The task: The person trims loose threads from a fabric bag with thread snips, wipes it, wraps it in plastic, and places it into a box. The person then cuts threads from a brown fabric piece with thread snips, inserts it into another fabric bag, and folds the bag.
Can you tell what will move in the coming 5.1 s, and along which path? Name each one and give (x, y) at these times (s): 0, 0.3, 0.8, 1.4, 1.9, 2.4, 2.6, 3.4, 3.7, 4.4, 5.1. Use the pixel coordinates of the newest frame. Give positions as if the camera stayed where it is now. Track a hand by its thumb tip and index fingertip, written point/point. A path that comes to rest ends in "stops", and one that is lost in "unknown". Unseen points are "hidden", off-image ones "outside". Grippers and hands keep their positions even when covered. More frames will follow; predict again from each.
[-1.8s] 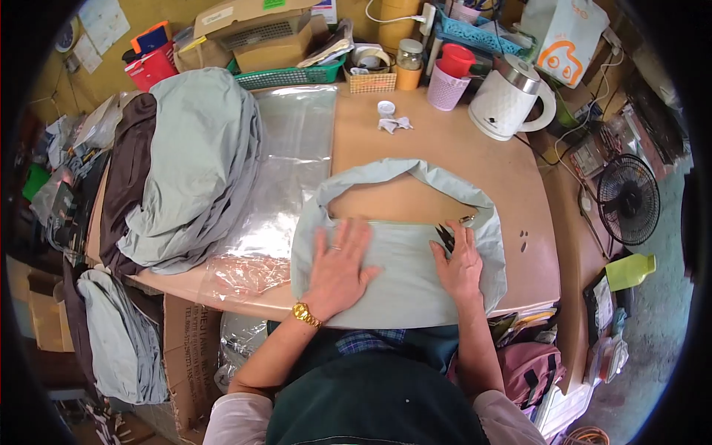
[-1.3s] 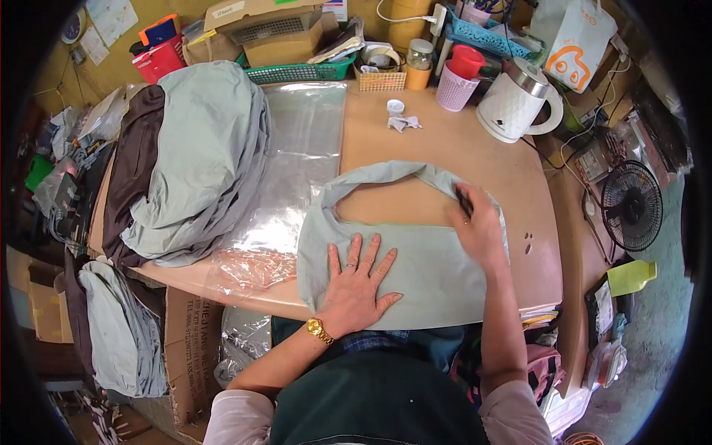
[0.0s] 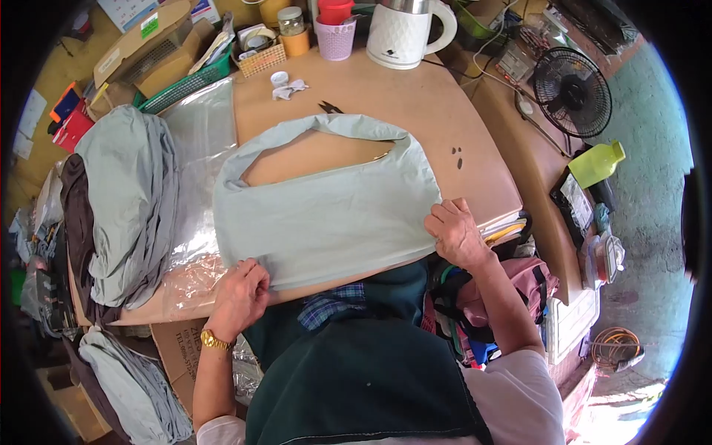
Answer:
light gray-green fabric shoulder bag: (328, 222) (322, 220) (325, 216) (318, 208) (322, 211) (325, 219) (325, 222) (322, 230) stops
small white wiping rag: (289, 89) (289, 89) (289, 89) (289, 89) (282, 94) (293, 84) (298, 98) (329, 192) (323, 201) stops
left hand: (259, 295)/(265, 282) (282, 267)/(270, 228) (211, 149)/(248, 151) (210, 178)/(234, 156) (338, 237)/(320, 197) (333, 245)/(319, 203) unknown
right hand: (442, 236)/(433, 231) (406, 222)/(404, 188) (388, 109)/(349, 127) (414, 121)/(379, 117) (283, 97)/(280, 92) (286, 84)/(286, 79) (276, 75)/(278, 73) (334, 203)/(327, 198) (328, 205)/(319, 200) (330, 202)/(324, 200) (330, 198)/(323, 196)

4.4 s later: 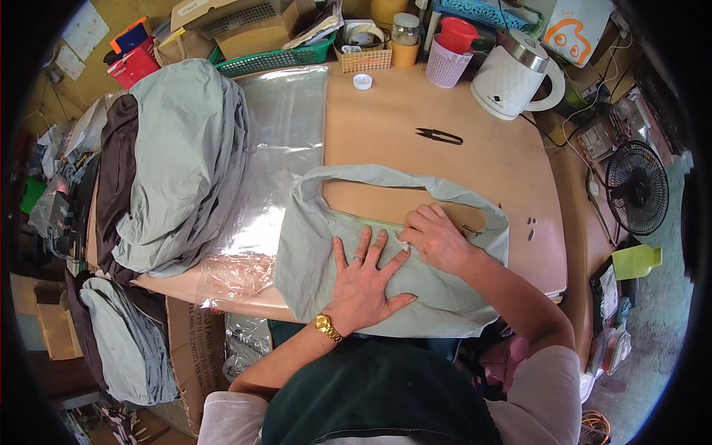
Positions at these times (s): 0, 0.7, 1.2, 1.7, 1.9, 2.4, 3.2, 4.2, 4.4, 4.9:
light gray-green fabric shoulder bag: (396, 270) (395, 272) (395, 271) (393, 270) (395, 271) (397, 277) (390, 285) (398, 238) (399, 241) (394, 230)
small white wiping rag: (405, 241) (406, 237) (427, 241) (402, 240) (395, 232) (433, 195) (421, 261) (419, 114) stops
left hand: (414, 298)/(407, 250) (413, 298)/(407, 249) (413, 299)/(407, 250) (413, 298)/(406, 251) (412, 298)/(407, 251) (395, 277)/(400, 247) (388, 292)/(391, 265) (334, 301)/(339, 272) (318, 293)/(313, 288) (329, 168)/(318, 148)
right hand: (413, 244)/(408, 241) (415, 241)/(409, 237) (431, 242)/(427, 238) (407, 241)/(404, 237) (408, 236)/(403, 232) (434, 197)/(434, 193) (427, 253)/(419, 254) (477, 257)/(483, 220) (459, 273)/(472, 238) (437, 203)/(452, 172)

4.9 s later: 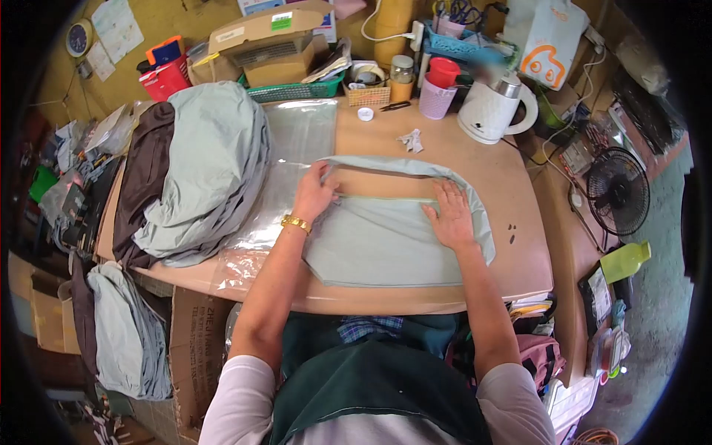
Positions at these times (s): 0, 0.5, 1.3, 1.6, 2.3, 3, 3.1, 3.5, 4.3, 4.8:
light gray-green fabric shoulder bag: (389, 234) (397, 228) (409, 225) stops
clear plastic bag: (284, 191) (276, 204) (277, 207) (283, 194) (281, 200) stops
left hand: (336, 180)/(328, 164) (255, 266)/(248, 249) (270, 241)/(266, 223) (250, 210)/(249, 203) (262, 220)/(256, 208) (242, 221)/(238, 218) (247, 224)/(239, 217) (248, 221)/(240, 223) (237, 250)/(244, 241) (239, 281)/(245, 272)
right hand: (425, 210)/(437, 185) (412, 203)/(419, 173) (263, 312)/(251, 302) (261, 258)/(259, 239) (270, 281)/(264, 257) (250, 233)/(260, 195) (253, 233)/(260, 196) (253, 235)/(264, 196) (245, 223)/(253, 193) (237, 251)/(235, 236)

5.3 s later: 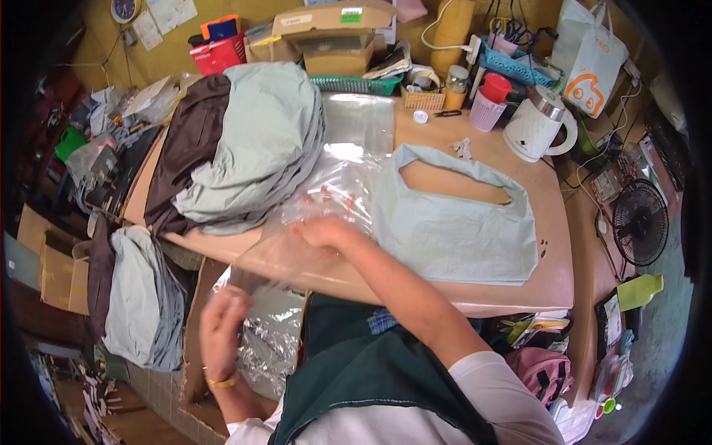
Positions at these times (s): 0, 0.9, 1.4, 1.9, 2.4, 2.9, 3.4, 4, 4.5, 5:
clear plastic bag: (317, 217) (322, 239) (373, 247) (385, 261) (388, 271) (374, 284) (387, 285) (388, 291) (429, 286) (426, 282)
left hand: (240, 303)/(245, 307) (417, 250)/(402, 233) (449, 237)/(433, 239) (453, 237)/(437, 240) (454, 239)/(436, 243) (455, 245)/(442, 260) (444, 243)/(430, 251) (459, 260)/(457, 244) (433, 319)/(441, 309) (333, 237)/(349, 227)
right hand: (292, 234)/(286, 231) (421, 266)/(414, 273) (474, 217)/(468, 227) (482, 217)/(478, 237) (487, 221)/(483, 241) (445, 246)/(450, 257) (482, 223)/(477, 237) (465, 236)/(471, 245) (525, 227)/(523, 233) (554, 233)/(547, 242)

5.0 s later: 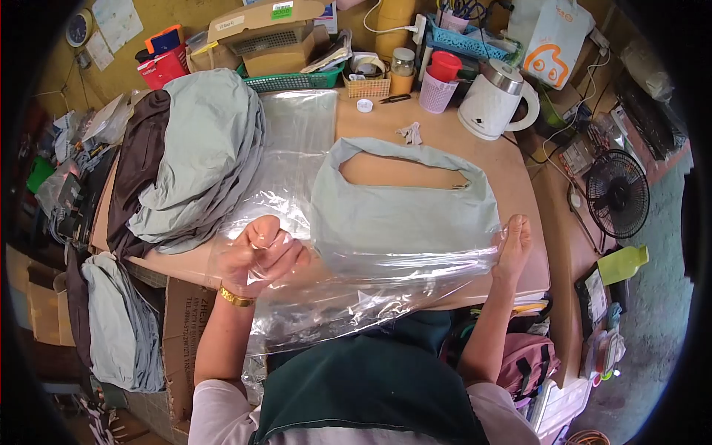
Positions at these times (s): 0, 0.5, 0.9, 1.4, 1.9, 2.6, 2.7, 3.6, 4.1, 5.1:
light gray-green fabric shoulder bag: (403, 219) (403, 219) (403, 219) (403, 219) (403, 219) (403, 219) (403, 219) (403, 219) (403, 219) (416, 237)
clear plastic bag: (362, 289) (370, 285) (376, 283) (360, 280) (363, 269) (334, 253) (355, 261) (354, 166) (342, 168) (358, 184)
left hand: (244, 257)/(261, 244) (286, 256)/(297, 256) (290, 242)/(307, 230) (299, 236)/(309, 233) (291, 246)/(299, 229) (255, 197)/(270, 198) (259, 227)/(277, 231) (211, 192)/(223, 170) (381, 248)/(366, 233) (330, 243)/(326, 216)
right hand: (517, 217)/(510, 227) (495, 257)/(480, 260) (499, 272)/(477, 274) (478, 282)/(468, 279) (447, 281)/(445, 277) (423, 298)/(424, 295) (453, 282)/(443, 280) (527, 205)/(512, 179) (454, 252)/(475, 226) (406, 235)/(399, 223)

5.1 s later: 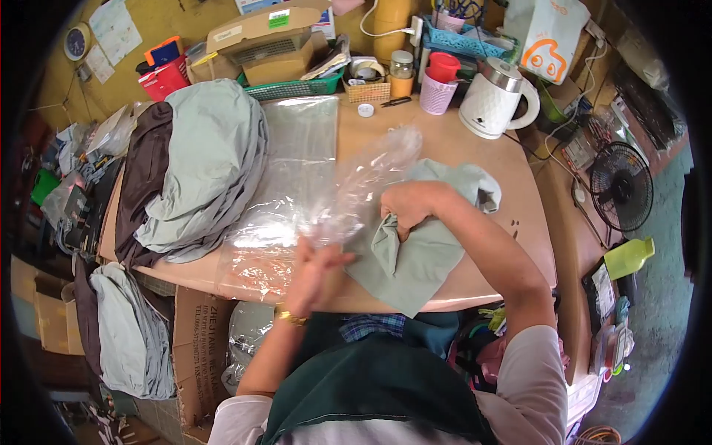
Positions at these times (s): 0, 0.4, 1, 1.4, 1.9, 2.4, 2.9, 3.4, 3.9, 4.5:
light gray-green fabric shoulder bag: (421, 239) (394, 235) (416, 227) (380, 220) (415, 147) (450, 233) (401, 256) (413, 231) (462, 219) (461, 241)
clear plastic bag: (362, 189) (270, 203) (264, 157) (328, 165) (421, 147) (442, 238) (401, 262) (432, 238) (462, 228) (459, 253)
left hand: (335, 249)/(330, 222) (206, 244)/(209, 243) (195, 166)/(205, 141) (346, 214)/(379, 163) (354, 208)/(344, 202) (392, 351)/(400, 327) (453, 205)/(442, 174) (529, 288)/(528, 281) (417, 273)/(390, 231) (403, 287)/(392, 262)
right hand: (410, 238)/(403, 226) (385, 231)/(376, 224) (425, 217)/(423, 204) (379, 197)/(381, 184) (455, 157)/(470, 133) (410, 239)/(417, 207) (367, 242)/(379, 198) (402, 206)/(416, 174) (398, 213)/(413, 180) (383, 228)/(390, 192)

